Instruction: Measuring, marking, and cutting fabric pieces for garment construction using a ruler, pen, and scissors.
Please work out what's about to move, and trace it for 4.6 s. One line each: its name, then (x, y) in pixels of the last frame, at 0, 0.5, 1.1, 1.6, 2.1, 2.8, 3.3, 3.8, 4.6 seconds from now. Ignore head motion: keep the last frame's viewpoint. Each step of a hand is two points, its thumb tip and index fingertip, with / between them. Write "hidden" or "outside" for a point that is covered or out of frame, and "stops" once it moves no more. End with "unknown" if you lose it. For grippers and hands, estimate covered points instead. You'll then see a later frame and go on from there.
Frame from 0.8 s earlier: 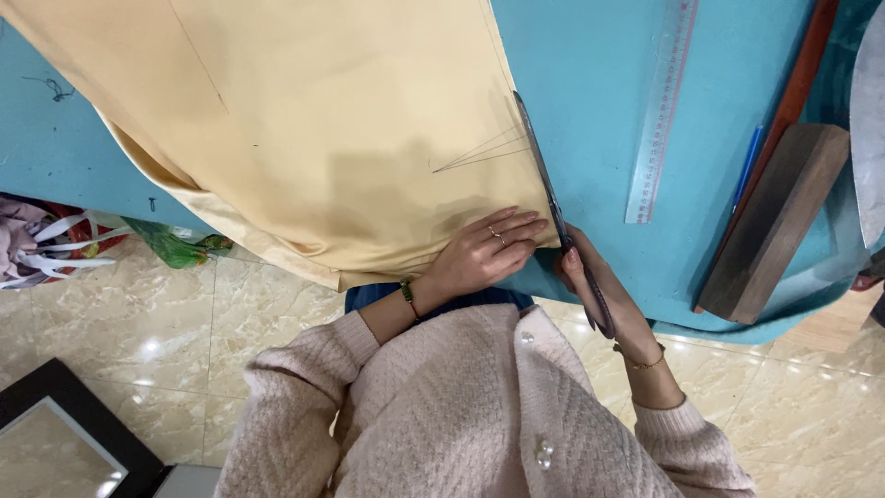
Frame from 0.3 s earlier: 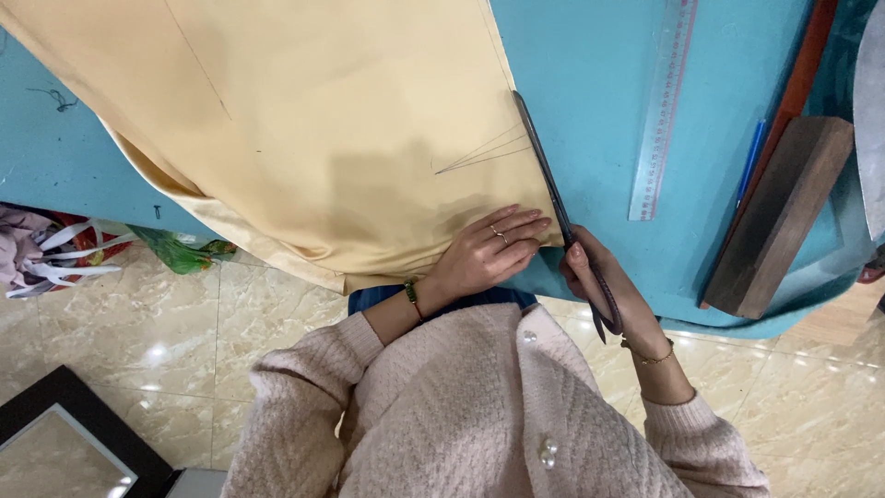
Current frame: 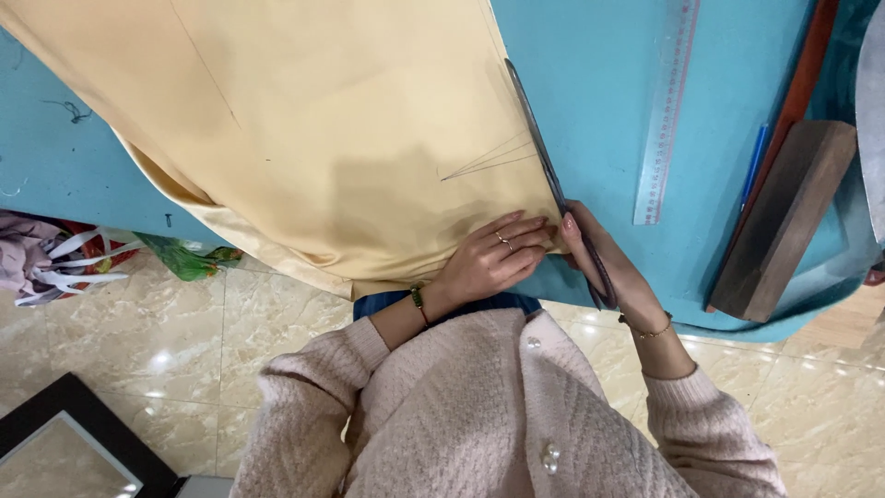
large dark tailor's scissors: (561, 201) (553, 183) (534, 139) (506, 80) (484, 42) outside outside outside outside
left hand: (545, 252)/(543, 252) (543, 247)/(541, 247) (533, 253)/(530, 253) (517, 256)/(514, 256) (462, 119)/(466, 96) outside outside outside outside
right hand: (561, 217)/(544, 205) (553, 205)/(556, 196) (538, 158)/(534, 175) (509, 104)/(510, 129) (498, 76)/(497, 114) (472, 19)/(503, 64) outside/(489, 23) outside outside

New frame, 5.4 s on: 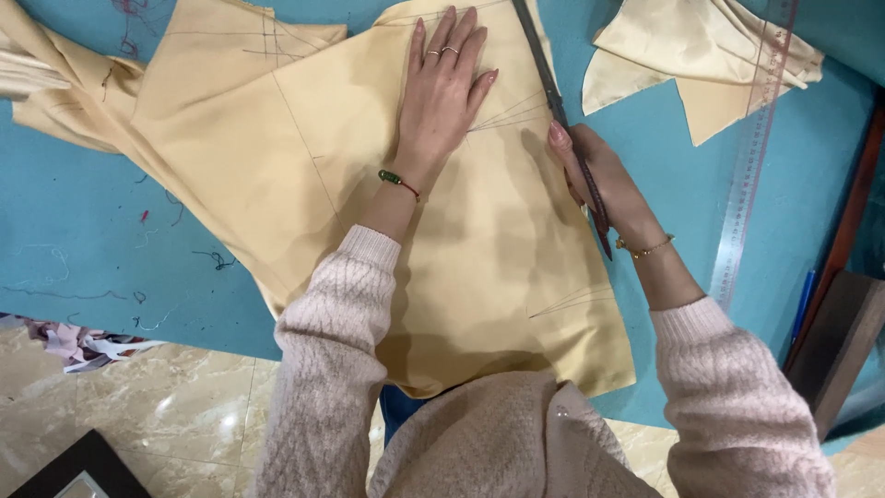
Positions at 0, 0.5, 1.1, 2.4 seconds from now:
large dark tailor's scissors: (559, 111) (698, 209) (710, 242) (710, 242)
large yellow satin garment piece: (398, 208) (398, 191) (426, 266) (364, 248)
thin yellow fabric strip: hidden (596, 172) (659, 250) (763, 317)
left hand: (495, 69)/(483, 30) (529, 166)/(508, 150) (652, 433)/(640, 413) (435, 326)/(412, 297)
right hand: (549, 124)/(575, 163) (676, 234)/(717, 210) (652, 266)/(671, 238) (621, 399)/(641, 408)

